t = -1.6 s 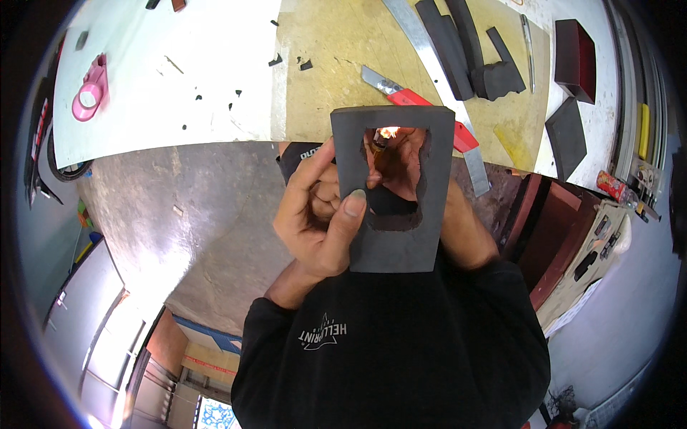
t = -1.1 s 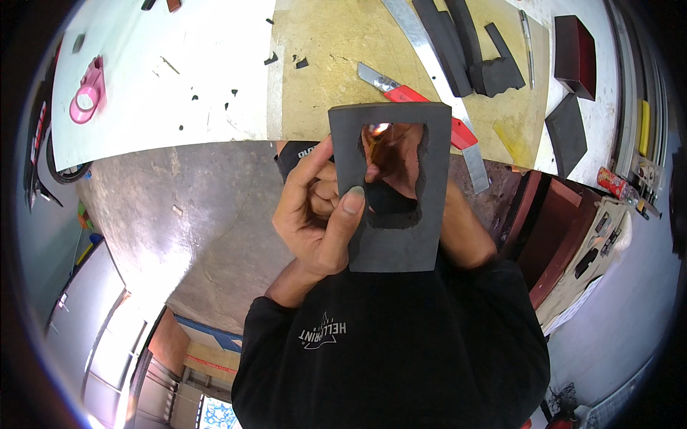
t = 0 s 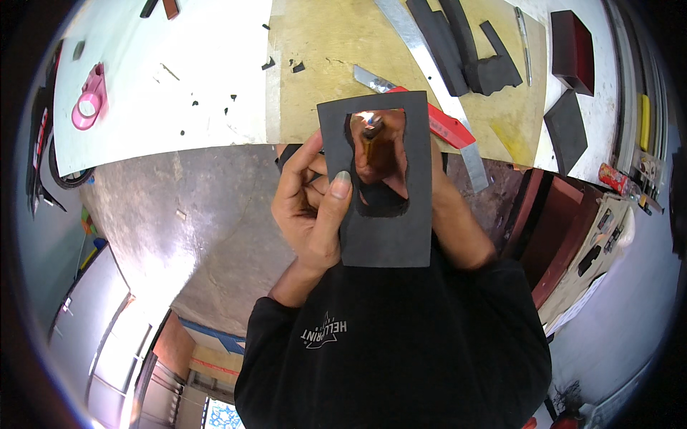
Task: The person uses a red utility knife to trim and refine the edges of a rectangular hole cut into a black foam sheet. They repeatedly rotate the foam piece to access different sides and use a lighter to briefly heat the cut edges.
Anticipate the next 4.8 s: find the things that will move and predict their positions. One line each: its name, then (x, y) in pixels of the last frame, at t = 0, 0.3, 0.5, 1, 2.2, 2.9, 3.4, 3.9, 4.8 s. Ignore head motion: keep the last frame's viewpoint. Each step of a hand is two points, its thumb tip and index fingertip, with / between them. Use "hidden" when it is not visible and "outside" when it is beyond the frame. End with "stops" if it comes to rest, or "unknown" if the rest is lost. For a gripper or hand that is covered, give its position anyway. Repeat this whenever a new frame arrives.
black foam sheet with cutout: (379, 182) (383, 181) (384, 182) (388, 184) (381, 197) (383, 192) (372, 197) (354, 156) (358, 113)
orange lighter: (372, 142) (367, 145) (373, 143) (386, 141) (446, 153) (406, 146) (399, 153) (453, 151) (374, 142)
left hand: (340, 178)/(314, 132) (347, 186)/(321, 136) (349, 188)/(320, 136) (351, 186)/(323, 134) (336, 175)/(333, 134) (348, 201)/(313, 147) (330, 199)/(306, 145) (333, 184)/(281, 134) (350, 167)/(316, 143)
right hand: (377, 106)/(352, 139) (396, 101)/(358, 145) (400, 100)/(366, 156) (403, 103)/(364, 147) (369, 132)/(384, 97) (365, 149)/(371, 133) (420, 138)/(383, 146) (466, 137)/(429, 154) (386, 137)/(387, 148)

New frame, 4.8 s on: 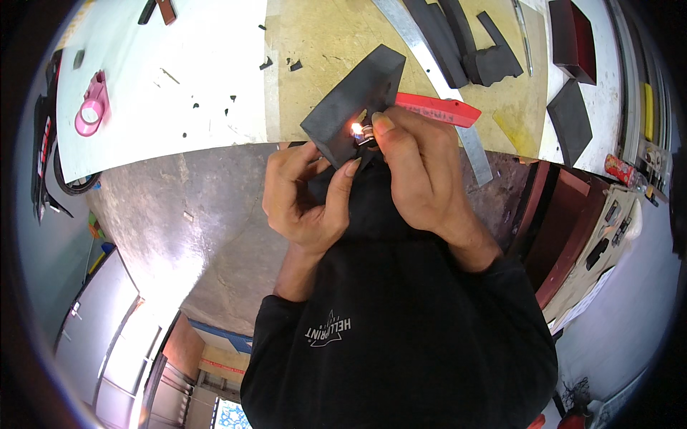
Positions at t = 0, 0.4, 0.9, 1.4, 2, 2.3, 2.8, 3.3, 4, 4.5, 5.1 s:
black foam sheet with cutout: (355, 107) (356, 114) (356, 115) (353, 120) (353, 137) (352, 131) (323, 167) (323, 164) (353, 124) (365, 134) (378, 110)
orange lighter: (371, 135) (372, 145) (396, 183) (403, 198) (506, 187) (448, 211) (410, 229) (416, 235) (473, 171) (476, 162) (469, 124)
left hand: (349, 162)/(314, 139) (350, 167)/(316, 145) (347, 166)/(317, 134) (339, 164)/(310, 132) (315, 165)/(324, 134) (325, 151)/(307, 112) (279, 126)/(251, 110) (328, 139)/(276, 100) (336, 166)/(294, 118) (296, 142)/(279, 121) (337, 168)/(286, 108)
right hand: (382, 129)/(385, 141) (381, 135)/(390, 152) (366, 204)/(357, 102) (367, 218)/(358, 148) (443, 181)/(466, 154) (396, 194)/(416, 149) (391, 199)/(400, 174) (391, 202)/(414, 189) (424, 151)/(437, 124) (429, 140)/(443, 112) (507, 109)/(456, 103)

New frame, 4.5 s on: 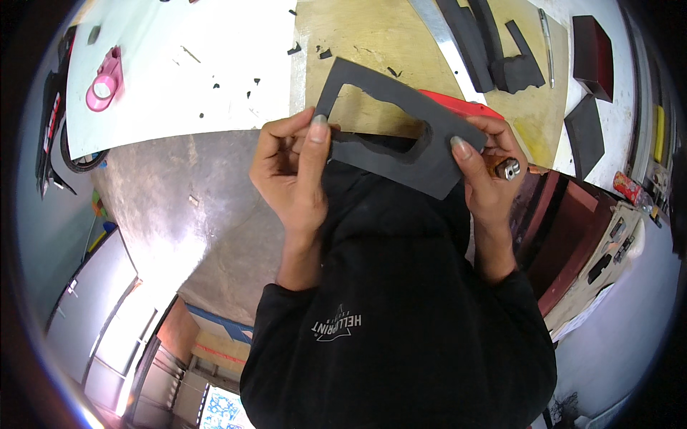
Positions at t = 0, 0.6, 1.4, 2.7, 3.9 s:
black foam sheet with cutout: (395, 129) (409, 106) (461, 123) (459, 126) (455, 123)
orange lighter: (499, 167) (493, 129) (410, 151) (424, 138) (450, 131)
left hand: (324, 130)/(307, 108) (364, 161)/(315, 95) (396, 199)/(349, 98) (398, 190)/(357, 95) (395, 190)/(357, 99)
right hand: (456, 141)/(470, 116) (530, 119)/(483, 107) (431, 134)/(398, 134) (444, 113)/(408, 120) (484, 115)/(437, 109)

